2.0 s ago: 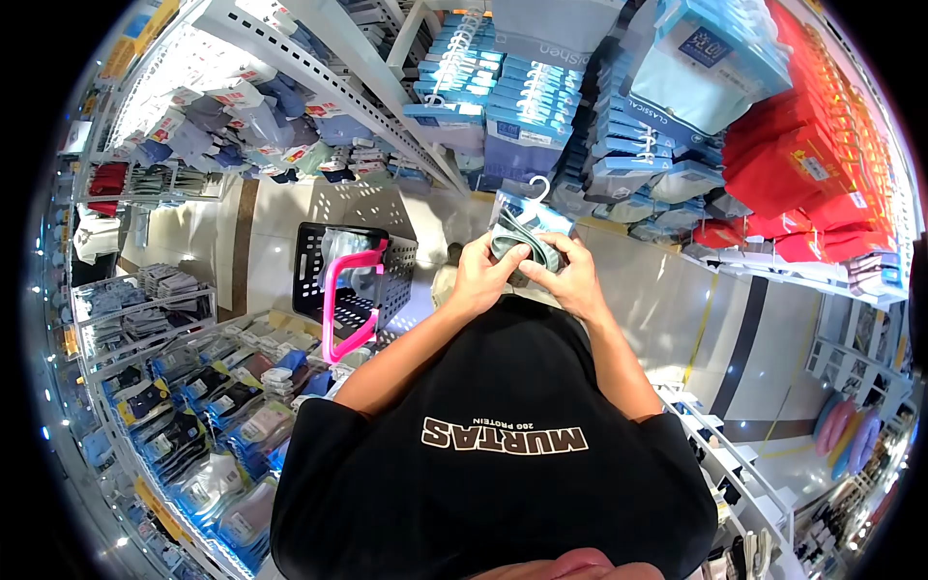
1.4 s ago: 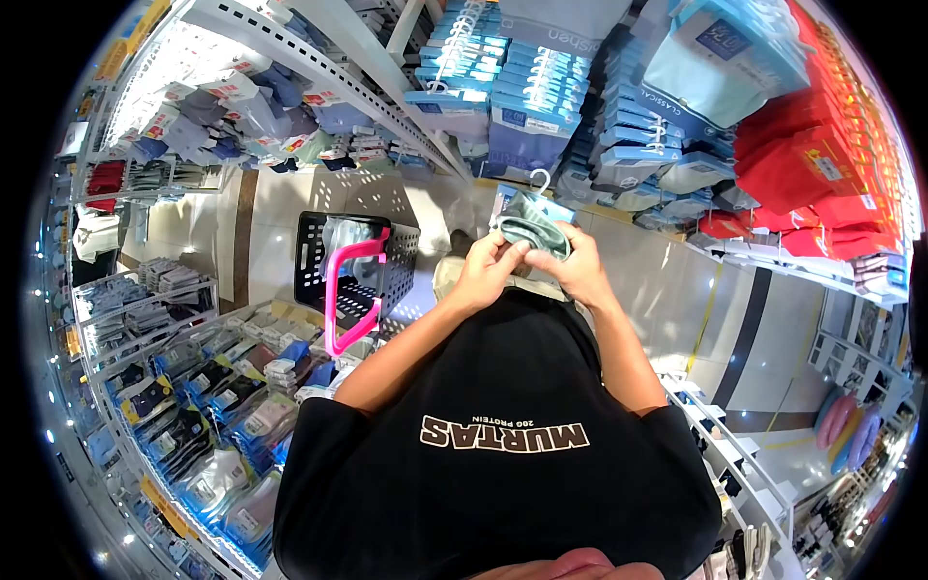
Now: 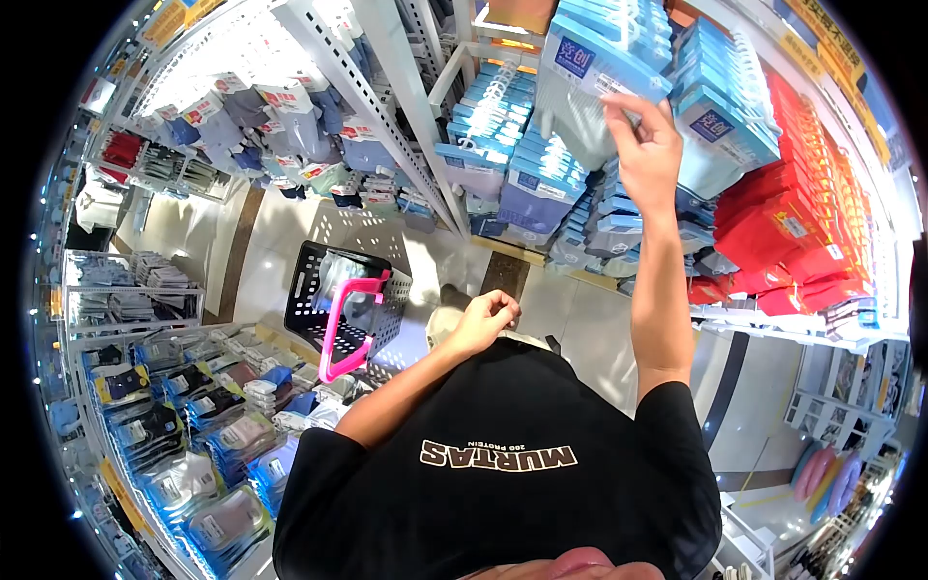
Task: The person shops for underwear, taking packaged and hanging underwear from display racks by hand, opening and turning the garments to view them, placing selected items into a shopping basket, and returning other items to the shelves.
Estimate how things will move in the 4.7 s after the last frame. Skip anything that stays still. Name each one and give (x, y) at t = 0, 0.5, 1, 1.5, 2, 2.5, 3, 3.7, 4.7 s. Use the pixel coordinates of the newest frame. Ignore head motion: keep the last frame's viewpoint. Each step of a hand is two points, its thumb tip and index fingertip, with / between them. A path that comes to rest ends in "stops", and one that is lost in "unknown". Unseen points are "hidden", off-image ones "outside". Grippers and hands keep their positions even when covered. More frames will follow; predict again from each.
blue underwear with blue card: (538, 202) (538, 202) (537, 200) (543, 269) (533, 268) (521, 269) (518, 271) (534, 261) (529, 204)
left hand: (515, 308)/(516, 312) (521, 309)/(521, 313) (512, 303)/(512, 305) (520, 284)/(525, 279) (522, 288)/(529, 286) (512, 287)/(516, 288) (523, 283)/(514, 277) (504, 285)/(509, 284) (365, 269)/(359, 262)
right hand: (609, 113)/(606, 100) (570, 201)/(582, 181) (554, 209)/(561, 197) (584, 253)/(587, 231) (532, 293)/(539, 273) (539, 285)/(531, 288) (524, 300)/(529, 285) (561, 255)/(555, 247) (517, 281)/(517, 280)

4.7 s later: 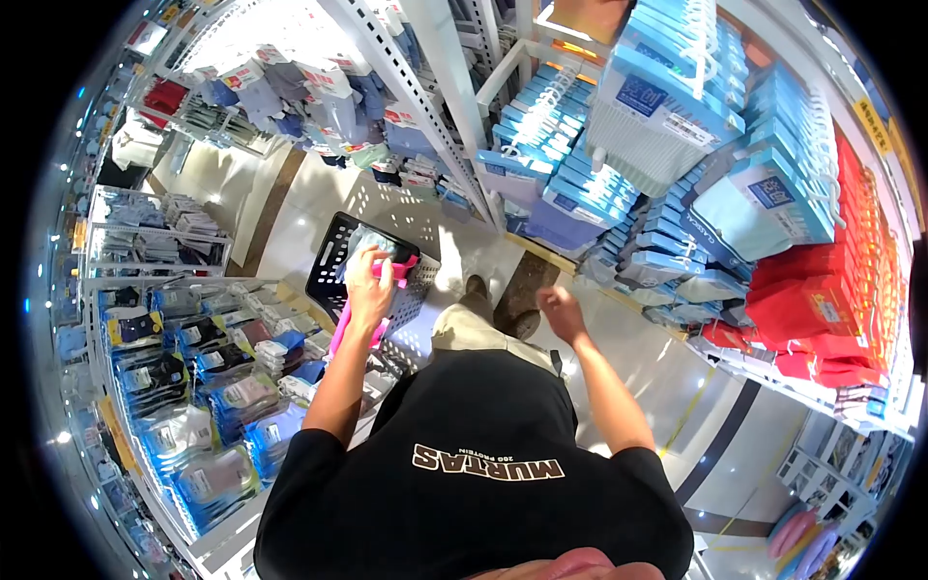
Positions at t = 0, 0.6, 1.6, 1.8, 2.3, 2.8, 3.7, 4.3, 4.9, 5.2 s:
pale lavender underwear with blue card: (509, 180) (509, 180) (489, 176) (498, 177) (466, 200) (410, 243) (391, 233) (379, 218) (396, 223) (396, 224)
black shopping basket with pink handle: (368, 277) (360, 272) (304, 259) (295, 255) stops
left hand: (388, 263)/(383, 255) (380, 268)/(374, 266) (336, 243)/(331, 244) (324, 237)/(319, 239) (352, 229)/(352, 212) (386, 241)/(398, 237) (357, 227)/(370, 225) (357, 213)/(363, 218) (363, 221)/(378, 218) (369, 227)/(378, 218)
right hand: (540, 297)/(541, 295) (559, 345)/(559, 342) (490, 191)/(511, 172) (494, 190)/(514, 182) (456, 205)/(471, 202) (424, 223)/(436, 216) (408, 218)/(411, 210) (361, 243)/(369, 222) (381, 230)/(392, 228) (378, 228)/(390, 225)

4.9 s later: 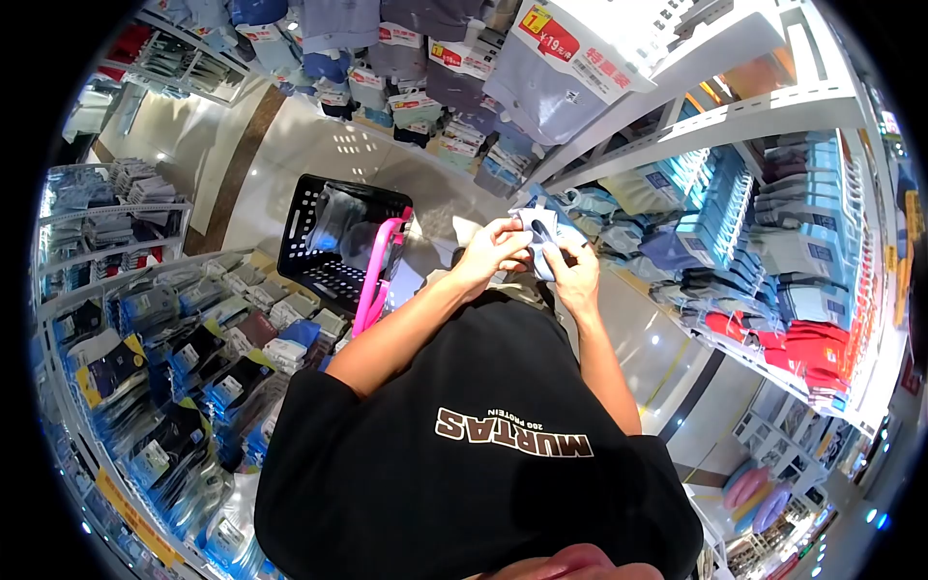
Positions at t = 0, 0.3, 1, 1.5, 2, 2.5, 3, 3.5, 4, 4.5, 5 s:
pale lavender underwear with blue card: (544, 235) (546, 235) (547, 240) (548, 244) (565, 243) (556, 242) (539, 251) (538, 240) (577, 241) (572, 257) (679, 242)
left hand: (525, 235)/(524, 226) (526, 241)/(527, 228) (529, 247)/(524, 234) (524, 245)/(525, 239) (500, 246)/(494, 224) (545, 247)/(549, 232) (521, 229)/(528, 224) (531, 230)/(536, 220) (541, 233)/(540, 226) (542, 252)/(546, 244) (500, 250)/(498, 246)
right hand: (546, 249)/(550, 244) (549, 249)/(554, 243) (559, 245)/(559, 248) (551, 256)/(555, 251) (578, 251)/(579, 236) (530, 268)/(545, 238) (576, 243)/(577, 233) (530, 274)/(555, 228) (584, 246)/(582, 232) (579, 247)/(578, 236) (673, 253)/(678, 241)

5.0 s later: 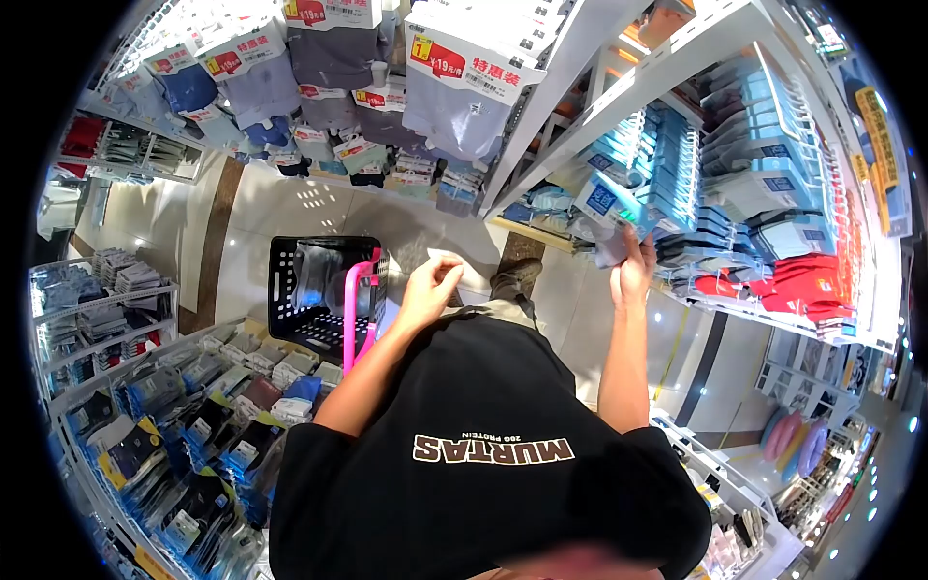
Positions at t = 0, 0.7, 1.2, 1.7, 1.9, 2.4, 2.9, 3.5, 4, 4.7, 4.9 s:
pale lavender underwear with blue card: (609, 217) (587, 197) (586, 187) (586, 187) (586, 187) (586, 187) hidden hidden hidden hidden hidden
light gray underwear with white and red card: (461, 93) (461, 93) (461, 93) (461, 93) (464, 87) (467, 90) (464, 105) (374, 187) (388, 191) (388, 192) (381, 187)
black shopping basket with pink handle: (326, 294) (317, 293) (301, 293) (274, 280) (266, 273) (261, 266) stops
left hand: (460, 271)/(459, 267) (367, 294)/(346, 270) (325, 292)/(313, 269) (270, 286)/(259, 283) (251, 283)/(241, 283) (232, 276)/(220, 275) (282, 223)/(257, 210) (359, 191)/(365, 180) (364, 186)/(373, 179) (368, 191)/(374, 186) (357, 191)/(365, 183)
right hand: (629, 229)/(631, 216) (607, 208)/(606, 208) (539, 235)/(543, 227) (500, 163)/(504, 149) (487, 142)/(497, 122) (488, 103)/(531, 90) (482, 105)/(504, 86) (390, 154)/(396, 130) (397, 223)/(399, 190) (419, 181)/(407, 195) (395, 191)/(394, 195)

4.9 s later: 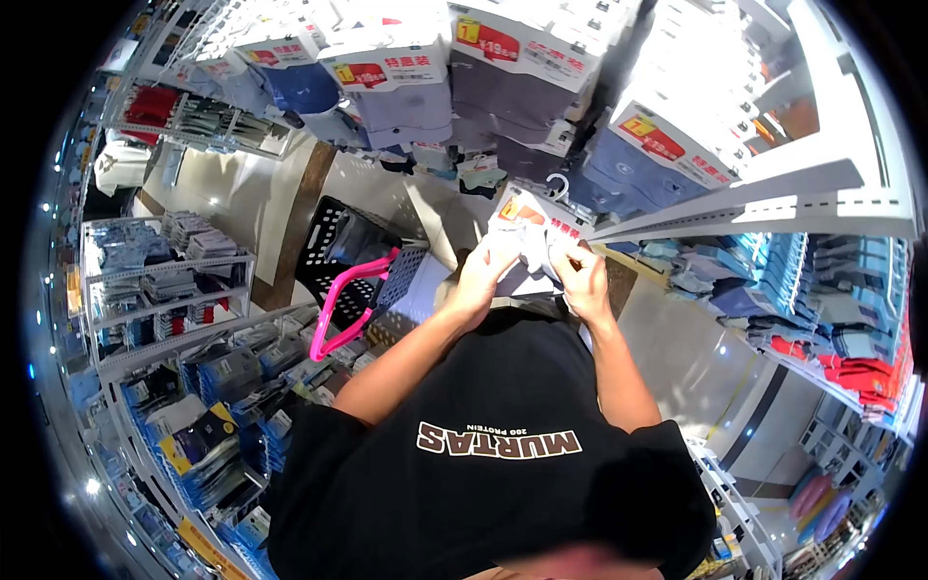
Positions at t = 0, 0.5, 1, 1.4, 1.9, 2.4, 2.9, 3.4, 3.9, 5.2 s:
light gray underwear with white and red card: (534, 242) (518, 234) (534, 236) (523, 239) (523, 229) (513, 219) (539, 223) (588, 244) (664, 180) (637, 178)
left hand: (517, 250)/(518, 236) (515, 252)/(505, 222) (535, 252)/(528, 226) (510, 247)/(511, 234) (504, 245)/(507, 228) (492, 228)/(504, 230) (508, 238)/(509, 241) (517, 241)/(519, 243) (527, 255)/(530, 259) outside
right hand: (552, 254)/(548, 255) (524, 269)/(530, 244) (545, 255)/(545, 248) (532, 256)/(534, 248) (547, 231)/(542, 230) (502, 279)/(522, 233) (572, 229)/(558, 218) (601, 268)/(608, 254) (695, 208)/(697, 198) (666, 201)/(671, 191)

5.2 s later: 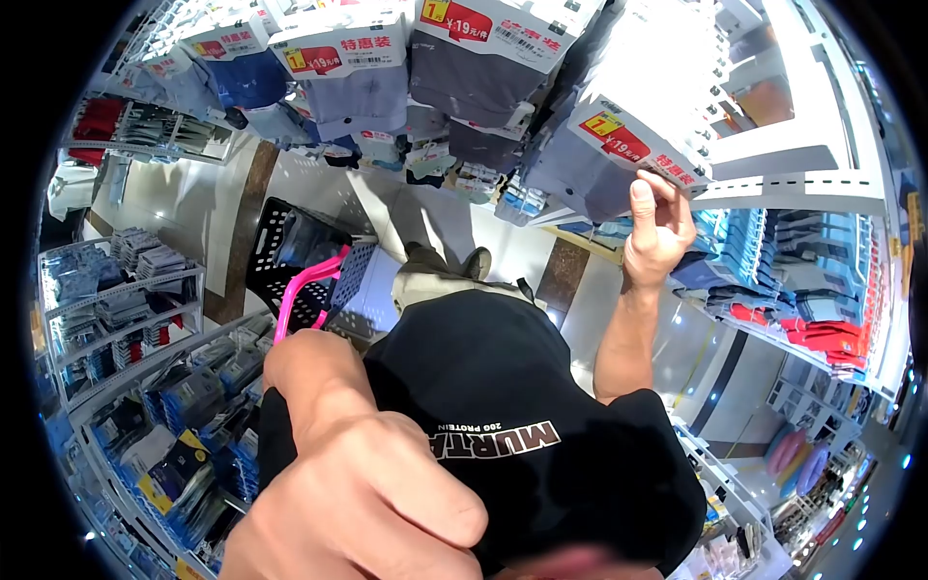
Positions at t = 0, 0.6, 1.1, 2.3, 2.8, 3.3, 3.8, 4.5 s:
dark gray underwear with white and red card: (483, 62) (483, 62) (476, 51) (472, 209) (471, 198) (473, 204) (468, 194) (472, 57)
right hand: (637, 181)/(641, 172) (551, 245)/(552, 236) (482, 108)/(585, 44) (492, 237)/(492, 210) (483, 216)/(477, 204) (483, 227)/(486, 212) (497, 210)/(488, 190) (480, 101)/(483, 68)

